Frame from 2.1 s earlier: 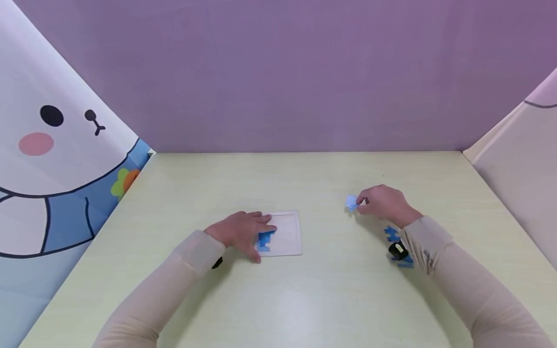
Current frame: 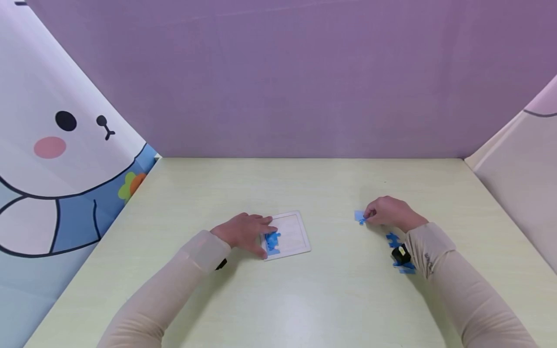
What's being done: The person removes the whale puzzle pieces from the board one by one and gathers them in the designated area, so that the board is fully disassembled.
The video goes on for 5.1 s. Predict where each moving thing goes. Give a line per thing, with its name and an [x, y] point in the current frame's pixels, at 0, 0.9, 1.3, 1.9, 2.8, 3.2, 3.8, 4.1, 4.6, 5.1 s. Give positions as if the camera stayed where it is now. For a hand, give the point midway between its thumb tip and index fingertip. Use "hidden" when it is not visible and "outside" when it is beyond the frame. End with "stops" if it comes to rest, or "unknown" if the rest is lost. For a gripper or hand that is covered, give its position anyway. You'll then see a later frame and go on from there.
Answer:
right hand: [366, 222] [329, 222] [309, 225] [288, 229] [278, 236] [280, 237] [278, 239] stops

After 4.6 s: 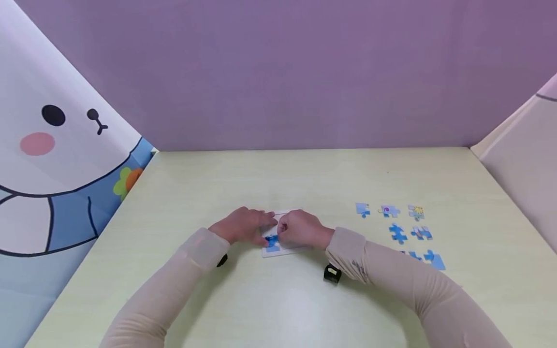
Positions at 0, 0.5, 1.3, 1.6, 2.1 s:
bright blue edge puzzle piece: [272, 237] [273, 235] [294, 234] [304, 229] [329, 222]
right hand: [278, 239] [278, 238] [301, 237] [312, 232] [335, 223]

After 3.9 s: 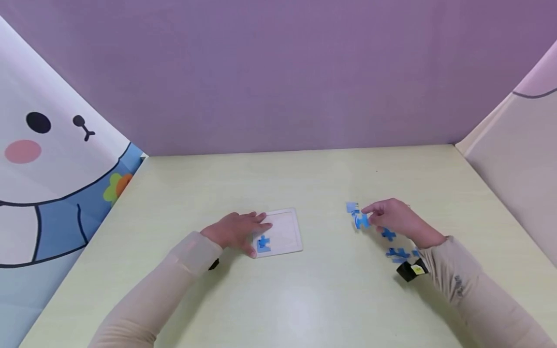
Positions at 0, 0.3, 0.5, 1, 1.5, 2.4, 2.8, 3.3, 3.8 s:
white square puzzle board: hidden [276, 232] [276, 232] [277, 233] [277, 232] [275, 232] [274, 225] [274, 222] [272, 218]
right hand: [363, 218] [364, 221] [365, 223] [363, 226] [355, 224] [282, 238] [269, 245] [264, 245] [266, 240]

